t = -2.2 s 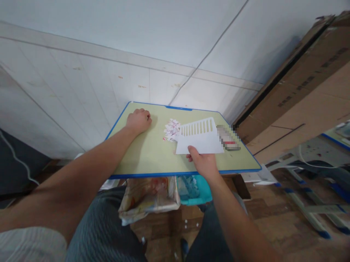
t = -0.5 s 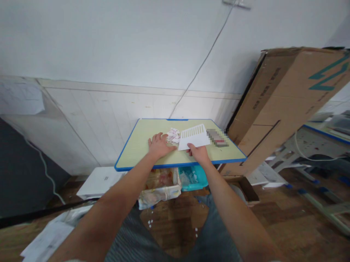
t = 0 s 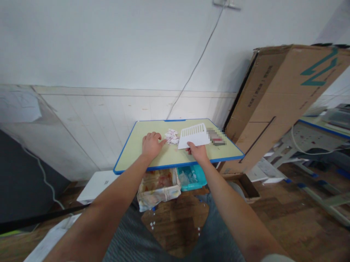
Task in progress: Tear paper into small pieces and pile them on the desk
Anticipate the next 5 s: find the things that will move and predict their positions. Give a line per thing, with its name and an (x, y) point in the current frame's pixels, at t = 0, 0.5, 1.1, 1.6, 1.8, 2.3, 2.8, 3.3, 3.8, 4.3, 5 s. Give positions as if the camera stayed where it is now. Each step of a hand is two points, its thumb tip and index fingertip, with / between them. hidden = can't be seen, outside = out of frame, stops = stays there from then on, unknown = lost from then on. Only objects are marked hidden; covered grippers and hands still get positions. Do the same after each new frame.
white slotted plastic panel: (194, 136) (190, 135) (196, 140) (201, 142) (198, 142) (187, 144) (185, 147) (183, 148) (181, 147) (199, 136) (196, 135)
left hand: (164, 140)/(161, 140) (147, 139)/(143, 140) (146, 141)/(144, 143) (147, 142)/(144, 142) (147, 142)/(145, 141) (144, 145)/(142, 142) (144, 144)/(142, 142) (143, 143)/(141, 141) (149, 131)/(151, 130) (151, 131)/(153, 129) (152, 132)/(154, 131)
right hand: (186, 142)/(188, 146) (182, 142)/(185, 146) (188, 148)/(191, 152) (192, 149)/(196, 156) (189, 149)/(194, 154) (179, 153)/(183, 158) (177, 156)/(180, 163) (176, 156)/(179, 161) (174, 153)/(177, 159) (190, 143)/(192, 152) (188, 142)/(191, 150)

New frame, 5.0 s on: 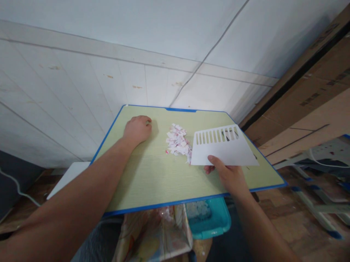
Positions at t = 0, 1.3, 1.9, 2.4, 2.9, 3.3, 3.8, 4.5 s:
white slotted plastic panel: (221, 146) (207, 159) (205, 161) (210, 143) (207, 152) (205, 156) stops
right hand: (207, 155)/(209, 168) (193, 173)/(201, 190) (194, 178)/(199, 186) (194, 155)/(196, 166) (192, 165)/(200, 183) (192, 172)/(197, 185) (192, 174)/(198, 188) (191, 176)/(197, 188)

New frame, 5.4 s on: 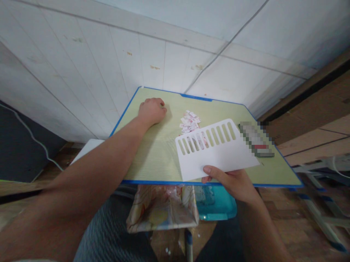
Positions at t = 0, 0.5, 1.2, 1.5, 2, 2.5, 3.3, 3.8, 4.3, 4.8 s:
white slotted plastic panel: (213, 151) (235, 105) (203, 112) (202, 118) (203, 118) (199, 134) (202, 119) (201, 124) (199, 127) (200, 124)
small red and white paper scrap: (180, 136) (180, 136) (180, 136) (190, 147) (193, 151) (202, 167) (195, 160) (195, 160) (192, 161) (191, 161)
right hand: (199, 167)/(205, 175) (213, 119)/(220, 132) (189, 129)/(195, 140) (193, 138)/(202, 144) (196, 138)/(201, 140) (201, 152)/(206, 152) (197, 141)/(204, 144) (197, 144)/(204, 146) (196, 148)/(201, 148) (193, 145)/(200, 146)

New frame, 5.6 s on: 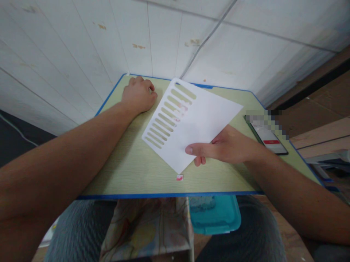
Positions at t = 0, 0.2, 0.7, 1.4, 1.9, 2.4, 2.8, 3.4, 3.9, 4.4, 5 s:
white slotted plastic panel: (189, 123) (184, 128) (193, 139) (195, 140) (198, 154) (205, 111) (236, 132) (223, 140) (221, 141) (219, 141) (227, 141)
small red and white paper scrap: (180, 178) (180, 180) (203, 189) (218, 193) hidden hidden hidden hidden hidden hidden hidden
left hand: (157, 94)/(154, 91) (157, 92)/(154, 92) (153, 93)/(152, 92) (153, 92)/(152, 92) (158, 93)/(153, 92) (154, 93)/(152, 94) (144, 105)/(142, 100) (129, 128)/(129, 118) stops
right hand: (180, 162)/(189, 155) (180, 168)/(188, 159) (201, 172)/(212, 170) (203, 171)/(213, 168) (216, 181)/(223, 177) (185, 141)/(194, 147) (212, 142)/(211, 153) (205, 152)/(207, 156) (204, 156)/(206, 163) (203, 156)/(205, 161) (206, 154)/(212, 158)

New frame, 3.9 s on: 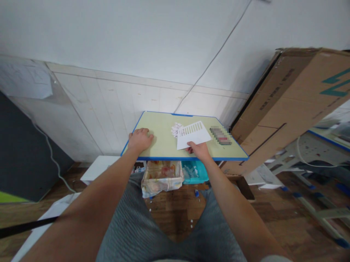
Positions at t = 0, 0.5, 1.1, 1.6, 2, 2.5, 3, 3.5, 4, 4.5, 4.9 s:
left hand: (151, 135)/(149, 132) (151, 135)/(149, 132) (151, 135)/(149, 133) (151, 135)/(149, 132) (150, 135)/(149, 132) (151, 135)/(149, 132) (150, 126)/(148, 125) (158, 121)/(157, 118) (159, 122)/(158, 122) stops
right hand: (187, 144)/(188, 147) (186, 144)/(187, 146) (188, 142)/(190, 144) (188, 143)/(189, 145) (188, 142)/(190, 144) (190, 141)/(192, 143) (190, 143)/(192, 148) (192, 144)/(193, 150) (190, 145)/(192, 151) (188, 144)/(191, 154) (186, 147)/(189, 155)

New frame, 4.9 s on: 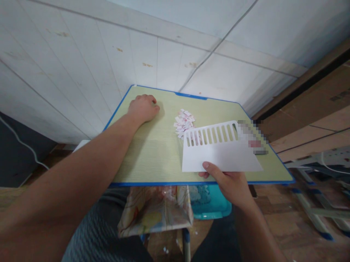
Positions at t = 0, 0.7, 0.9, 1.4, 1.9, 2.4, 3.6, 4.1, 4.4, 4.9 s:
white slotted plastic panel: (218, 147) (212, 152) (210, 153) (217, 149) (234, 126) (235, 126) (246, 151) (246, 140) (234, 135) (234, 135)
right hand: (201, 162)/(205, 177) (195, 168)/(203, 181) (195, 169)/(203, 181) (208, 160)/(210, 175) (218, 133)/(216, 140) (219, 134)/(217, 145) (230, 161)/(232, 176) (226, 149)/(225, 162) (217, 144)/(215, 155) (217, 143)/(215, 154)

